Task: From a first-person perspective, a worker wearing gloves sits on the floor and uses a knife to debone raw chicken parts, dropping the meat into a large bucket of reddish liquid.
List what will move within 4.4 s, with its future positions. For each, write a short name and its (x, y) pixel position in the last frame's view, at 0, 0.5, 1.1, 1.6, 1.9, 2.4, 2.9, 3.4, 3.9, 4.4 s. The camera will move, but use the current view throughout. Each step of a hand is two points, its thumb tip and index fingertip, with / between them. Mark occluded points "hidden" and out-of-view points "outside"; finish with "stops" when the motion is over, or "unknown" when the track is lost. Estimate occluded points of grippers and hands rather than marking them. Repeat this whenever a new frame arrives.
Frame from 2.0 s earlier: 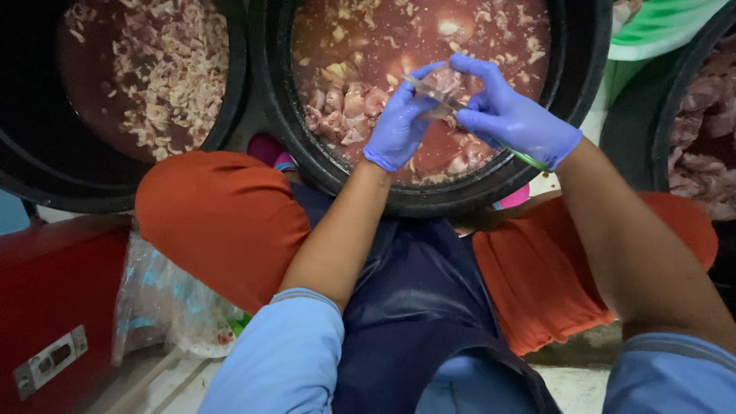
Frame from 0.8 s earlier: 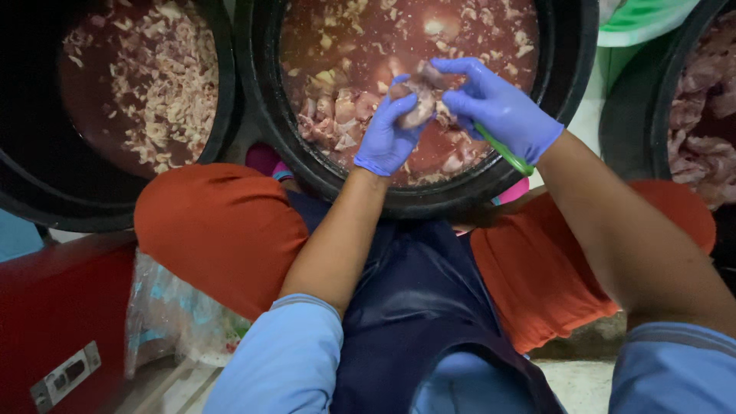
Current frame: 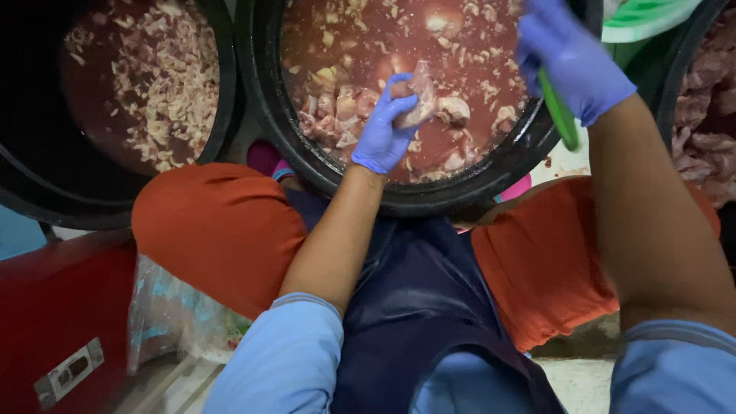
green-handled knife: (541, 71) (492, 111) (550, 70) (611, 72) (645, 73) (534, 113) (493, 120) (485, 126) (467, 121) (454, 98)
raw chicken piece: (416, 97) (443, 90) (503, 69) hidden hidden hidden hidden hidden hidden hidden
raw chicken piece: hidden hidden hidden hidden hidden (433, 107) (429, 99) (424, 104) (425, 106) (419, 112)
left hand: (415, 108)/(410, 86) (442, 113)/(446, 78) (433, 103)/(437, 98) (452, 138)/(471, 127) (409, 153)/(409, 147) (433, 117)/(435, 87) (434, 127)/(440, 95) (432, 112)/(436, 97) (432, 119)/(438, 101) (430, 109)/(427, 108)
right hand: (515, 33)/(522, 27) (445, 102)/(454, 68) (517, 61)/(514, 46) unknown

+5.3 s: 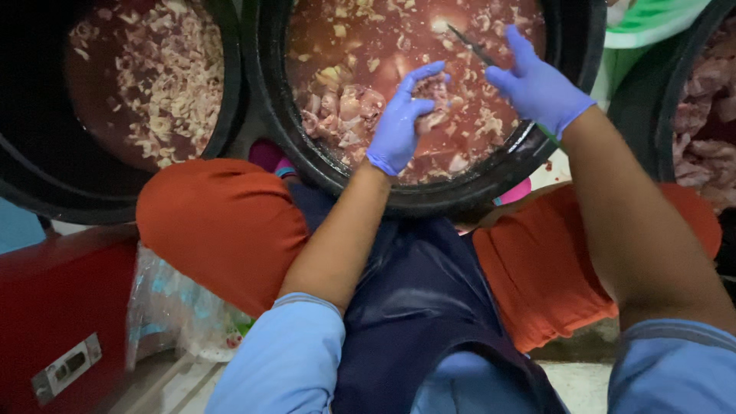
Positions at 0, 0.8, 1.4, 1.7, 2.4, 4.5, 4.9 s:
green-handled knife: (504, 78) (473, 98) (455, 137) (463, 122) (480, 114) hidden (587, 70)
raw chicken piece: (432, 99) (422, 93) (420, 93) (417, 88) (428, 76) hidden hidden
left hand: (433, 112)/(442, 75) (423, 100)/(413, 68) (374, 80)/(410, 61) (389, 82)/(412, 61) (414, 86)/(428, 69) (417, 163)/(419, 150) (399, 138)/(411, 135)
right hand: (486, 80)/(502, 37) (458, 80)/(448, 49) (433, 135)/(423, 95) (440, 115)/(427, 90) (461, 100)/(455, 50) unknown

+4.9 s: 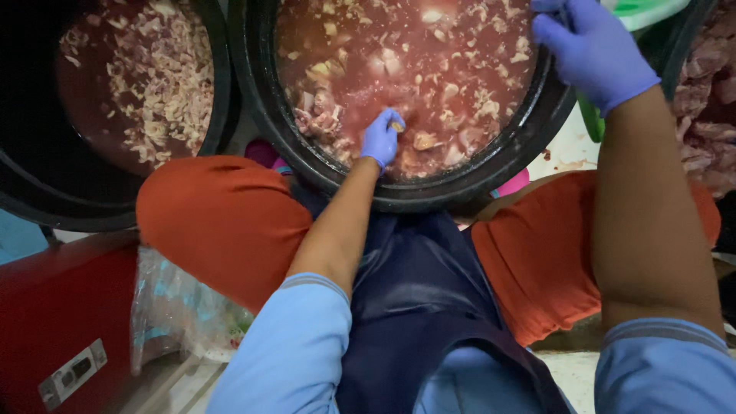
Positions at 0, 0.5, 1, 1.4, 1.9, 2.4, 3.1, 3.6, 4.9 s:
green-handled knife: (577, 60) (459, 113) (477, 98) (462, 114) (458, 127) (458, 111) (454, 118) (460, 117) (499, 90)
raw chicken piece: (394, 124) (425, 82) (438, 69) (422, 93) (412, 87) (416, 91) (414, 84) (413, 81) (418, 97)
left hand: (393, 134)/(404, 130) (421, 100)/(412, 76) (402, 116)/(402, 114) (435, 110)/(424, 78) (403, 84)/(398, 90) (406, 86)/(414, 70) (416, 96)/(416, 62) (414, 93)/(412, 59) (418, 108)/(417, 80)
right hand: (535, 33)/(531, 23) (434, 115)/(431, 60) (451, 82)/(455, 81) (438, 95)/(446, 110) (430, 109)/(421, 69) (438, 95)/(417, 72) (431, 106)/(420, 69) (436, 98)/(420, 65) (488, 47)/(488, 24)

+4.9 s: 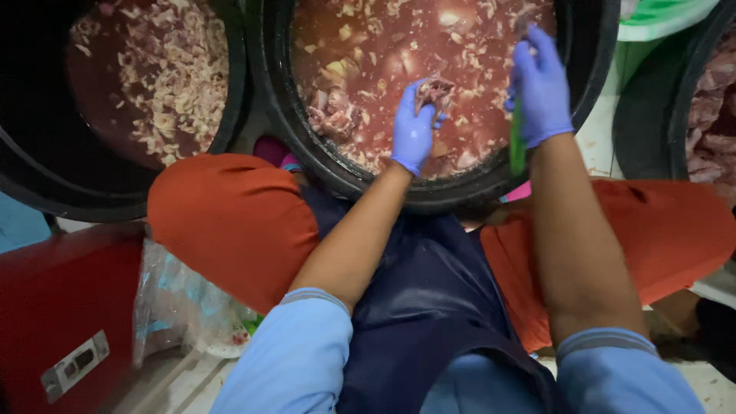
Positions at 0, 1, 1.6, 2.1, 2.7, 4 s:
green-handled knife: (520, 92) (479, 135) (480, 111) (470, 127) (460, 138) (657, 99)
left hand: (434, 108)/(433, 79) (431, 112)/(440, 83) (426, 116)/(438, 85) (427, 94)/(438, 82) (406, 107)/(417, 104) (409, 153)/(416, 124)
right hand: (512, 48)/(511, 24) (468, 104)/(460, 71) (471, 100)/(475, 67) (463, 103)/(458, 87) (452, 113)/(449, 107) (674, 41)/(669, 59)

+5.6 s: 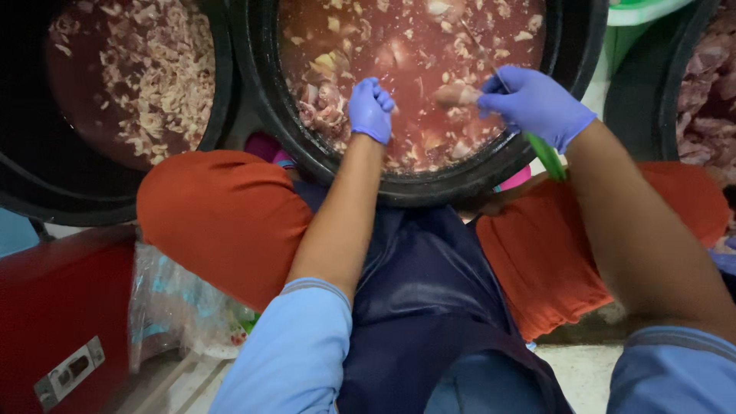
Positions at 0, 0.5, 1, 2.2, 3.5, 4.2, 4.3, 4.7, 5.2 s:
green-handled knife: (514, 103) (630, 93) (632, 89) (490, 114) (472, 112) (457, 116) (457, 111) (468, 89) (469, 123)
raw chicken piece: hidden hidden (405, 127) (440, 76) (436, 80) (431, 89) (431, 94) (431, 90) (420, 106)
left hand: (374, 84)/(375, 82) (407, 161)/(414, 144) (400, 114)/(402, 125) (446, 100)/(434, 62) (419, 75)/(422, 43) (432, 101)/(444, 88) (433, 103)/(443, 99) (435, 105)/(443, 102) (427, 103)/(424, 104)
right hand: (480, 108)/(486, 113) (584, 53)/(583, 43) (640, 78)/(638, 61) (467, 92)/(458, 73) (454, 92)/(446, 87) (438, 109)/(436, 86) (435, 106)/(435, 87) (452, 86)/(451, 70) (434, 117)/(433, 78)

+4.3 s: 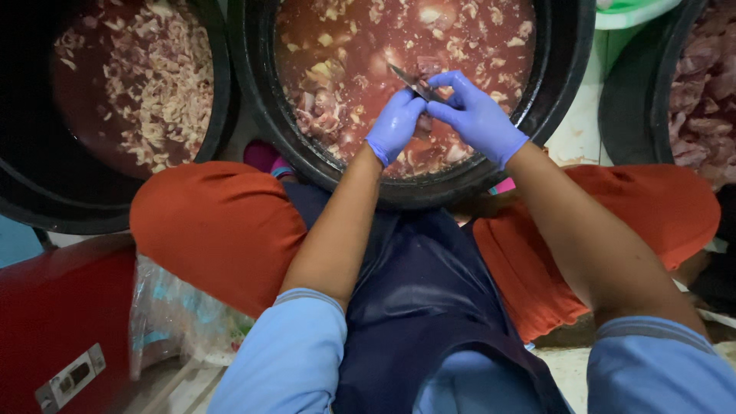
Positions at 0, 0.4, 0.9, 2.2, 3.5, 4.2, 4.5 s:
green-handled knife: (451, 117) (461, 95) (463, 128) (481, 107) (450, 130) (434, 140) (452, 135)
raw chicken piece: (425, 101) (426, 97) (415, 113) (417, 113) hidden hidden hidden
left hand: (428, 110)/(438, 105) (430, 112)/(438, 108) (422, 110)/(419, 111) (422, 117)/(433, 107) (402, 143)/(395, 152) (399, 97)/(407, 78) (413, 103)/(416, 77)
right hand: (429, 112)/(429, 94) (445, 93)/(444, 77) (428, 124)/(427, 86) (462, 84)/(458, 71) (420, 123)/(423, 111) (408, 152)/(404, 103) (427, 131)/(423, 104)

